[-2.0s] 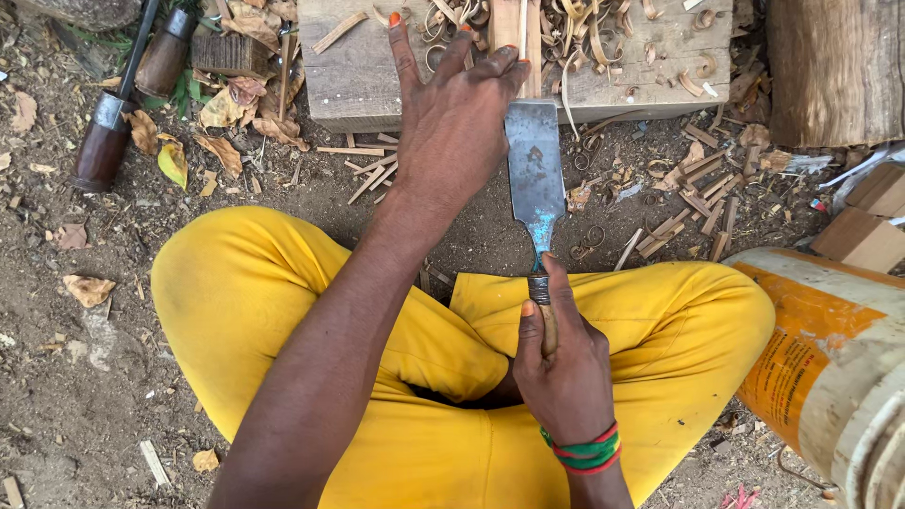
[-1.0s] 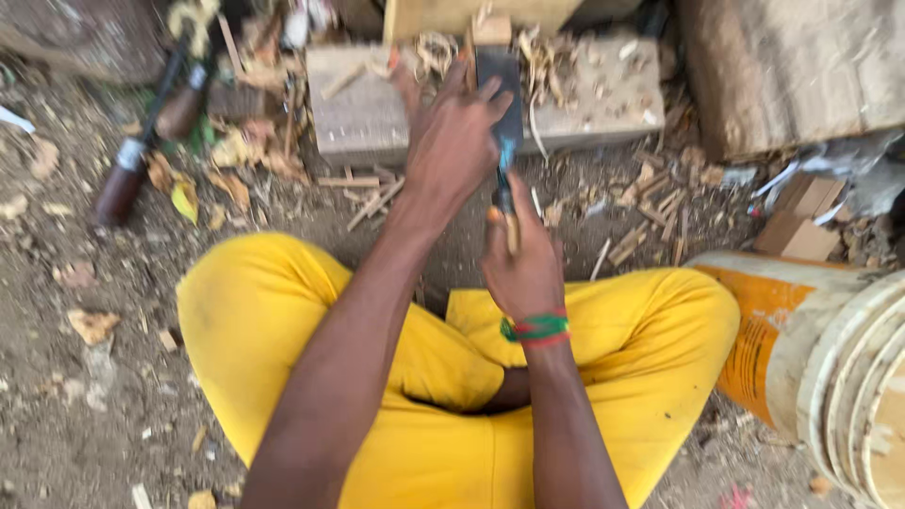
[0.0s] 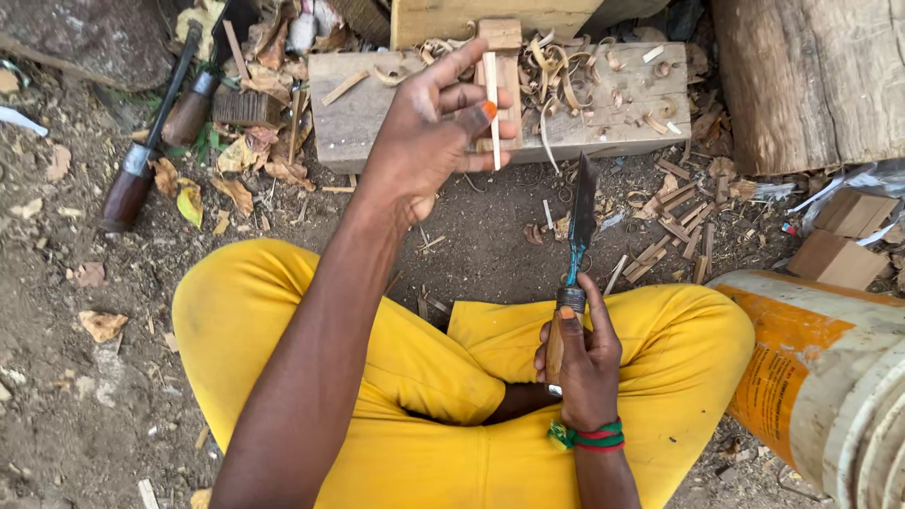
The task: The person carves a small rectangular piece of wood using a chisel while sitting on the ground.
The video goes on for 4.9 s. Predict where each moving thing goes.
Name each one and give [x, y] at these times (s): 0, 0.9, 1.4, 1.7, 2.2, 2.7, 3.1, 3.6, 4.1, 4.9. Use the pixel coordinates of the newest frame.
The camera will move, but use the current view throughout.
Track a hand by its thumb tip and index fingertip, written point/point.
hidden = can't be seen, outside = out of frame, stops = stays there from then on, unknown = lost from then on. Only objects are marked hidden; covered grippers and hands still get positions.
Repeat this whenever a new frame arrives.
wide chisel with wooden handle: [577, 252] [504, 261] [436, 244] [431, 240] [443, 239] [520, 294] [562, 292] [574, 286] stops
thin pale wood strip: [492, 110] [377, 123] [379, 145] [389, 143] [387, 141] [377, 97] [394, 120] [406, 197] [410, 195] [403, 184]
left hand: [490, 118]/[474, 47] [360, 138]/[356, 117] [372, 154]/[363, 141] [366, 145]/[351, 136] [381, 148]/[375, 125] [374, 146]/[387, 111] [387, 153]/[391, 148] [389, 217]/[405, 192] [404, 229]/[413, 205] [399, 222]/[410, 184]
right hand: [565, 313]/[579, 279] [498, 335]/[487, 284] [428, 285]/[427, 274] [419, 278]/[423, 279] [441, 277]/[432, 278] [535, 347]/[511, 333] [569, 337]/[540, 325] [576, 325]/[549, 318] [566, 325]/[544, 316] [573, 332]/[550, 327]

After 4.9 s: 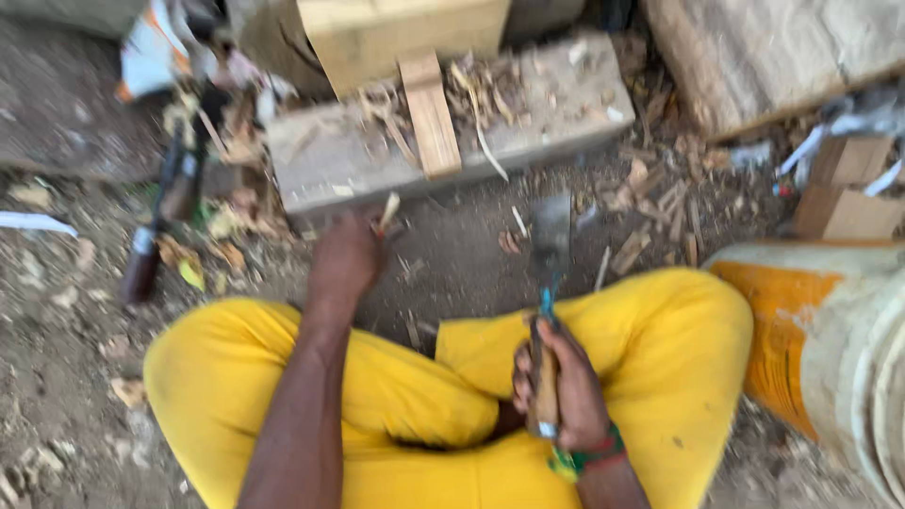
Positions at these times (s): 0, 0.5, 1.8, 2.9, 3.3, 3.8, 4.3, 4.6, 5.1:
wide chisel with wooden handle: [547, 290] [552, 270] [781, 368] [593, 271] [551, 260] [541, 258] [545, 254] [543, 254] [532, 240]
thin pale wood strip: [387, 213] [377, 197] [370, 220] stops
small rectangular brown wood strip: hidden hidden hidden [476, 148] [440, 124] [427, 128] [436, 131] [436, 113] [445, 109]
left hand: [378, 249]/[383, 213] [363, 228]/[364, 217] [664, 198]/[663, 185] [447, 161]/[454, 132] [413, 141]/[409, 91] [429, 137]/[423, 100] [433, 145]/[442, 140] [442, 152]/[444, 137] [431, 147]/[438, 129]
right hand: [552, 331]/[531, 329] [556, 314]/[536, 308] [731, 386]/[735, 371] [569, 304]/[571, 288] [529, 302]/[534, 292] [521, 302]/[525, 296] [525, 302]/[528, 291] [523, 303]/[528, 289] [525, 311]/[543, 265]

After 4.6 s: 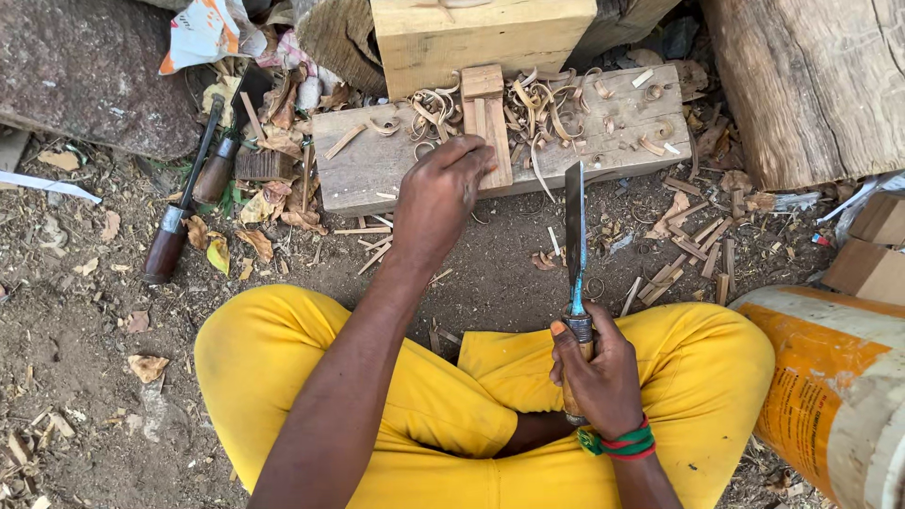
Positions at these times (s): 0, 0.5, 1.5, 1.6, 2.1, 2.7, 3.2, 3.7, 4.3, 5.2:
wide chisel with wooden handle: [577, 283] [567, 268] [517, 265] [513, 262] [505, 261] [505, 258] [501, 259] [487, 194] [549, 235] [569, 204]
left hand: [489, 168]/[492, 153] [474, 161]/[485, 144] [465, 170]/[485, 136] [465, 174]/[483, 136] [468, 176]/[483, 133] [466, 173]/[482, 132] [509, 230]/[512, 200] [483, 173]/[493, 155] [434, 150]/[451, 128] [470, 154]/[477, 145]
right hand: [553, 331]/[555, 316] [554, 339]/[574, 294] [511, 339]/[524, 289] [511, 334]/[522, 291] [505, 325]/[518, 290] [505, 324]/[516, 285] [501, 318]/[518, 283] [482, 254]/[487, 218] [544, 295]/[556, 254] [565, 269]/[575, 227]

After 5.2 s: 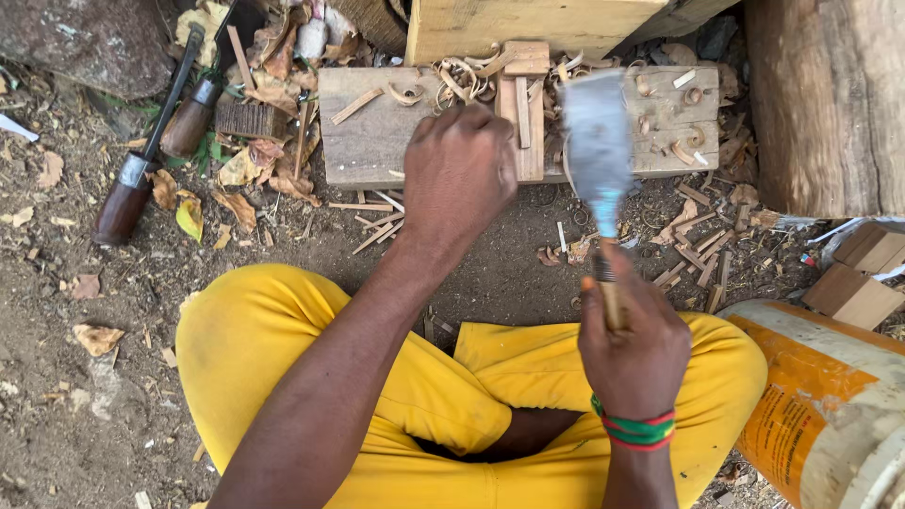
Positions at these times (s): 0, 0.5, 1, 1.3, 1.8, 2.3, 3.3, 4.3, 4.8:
wide chisel with wooden handle: [605, 209] [599, 248] [598, 245] [602, 248] [613, 247] [575, 243] [578, 241] [560, 261] [535, 255]
small rectangular brown wood strip: [523, 112] [513, 94] [517, 85] [522, 81] [515, 85] [508, 92] [520, 96] stops
left hand: [492, 138]/[501, 129] [494, 152]/[519, 121] [518, 156]/[542, 126] [508, 149]/[540, 125] [487, 150]/[521, 113] [492, 150]/[508, 122] [513, 143]/[520, 121] [477, 146]/[514, 120] [483, 148]/[513, 120]
right hand: [592, 279]/[610, 236] [583, 317]/[606, 282] [581, 318]/[604, 283] [587, 318]/[608, 283] [591, 321]/[614, 286] [564, 319]/[579, 278] [568, 316]/[580, 282] [547, 334]/[568, 287] [527, 332]/[545, 291]

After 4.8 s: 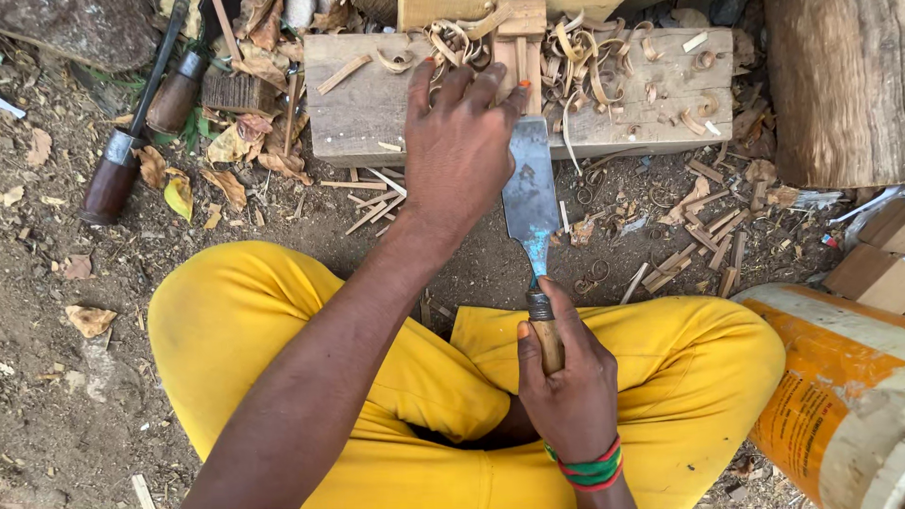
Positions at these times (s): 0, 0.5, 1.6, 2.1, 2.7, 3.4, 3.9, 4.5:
wide chisel with wooden handle: [536, 245] [534, 240] [538, 232] [526, 201] [574, 214] [549, 247] [542, 250] [541, 243]
left hand: [484, 127]/[518, 96] [488, 131]/[518, 94] [520, 189]/[529, 161] [521, 167]/[522, 134] [455, 89]/[487, 63] [485, 117]/[511, 88] [485, 118]/[511, 87] [481, 130]/[510, 85]
right hand: [525, 326]/[546, 283] [523, 320]/[545, 278] [526, 305]/[540, 263] [517, 269]/[535, 225] [552, 287]/[578, 239] [540, 324]/[565, 283] [534, 324]/[554, 282] [535, 322]/[556, 281]

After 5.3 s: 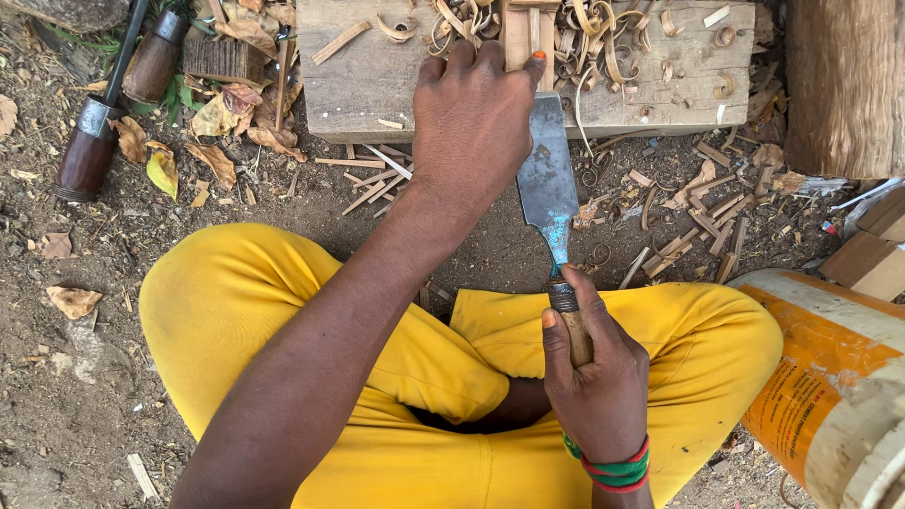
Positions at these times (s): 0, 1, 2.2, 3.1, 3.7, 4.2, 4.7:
wide chisel with wooden handle: [554, 230] [559, 228] [543, 214] [513, 131] [594, 219] [602, 226] [596, 239]
left hand: [500, 103]/[529, 57] [499, 105]/[526, 57] [606, 194]/[659, 207] [593, 100]/[633, 110] [476, 47]/[515, 13] [512, 94]/[537, 70] [501, 105]/[524, 67]
right hand: [547, 312]/[571, 270] [555, 303]/[573, 265] [535, 297]/[554, 250] [501, 201]/[506, 163] [567, 294]/[596, 245] [584, 308]/[612, 265] [582, 314]/[603, 272]

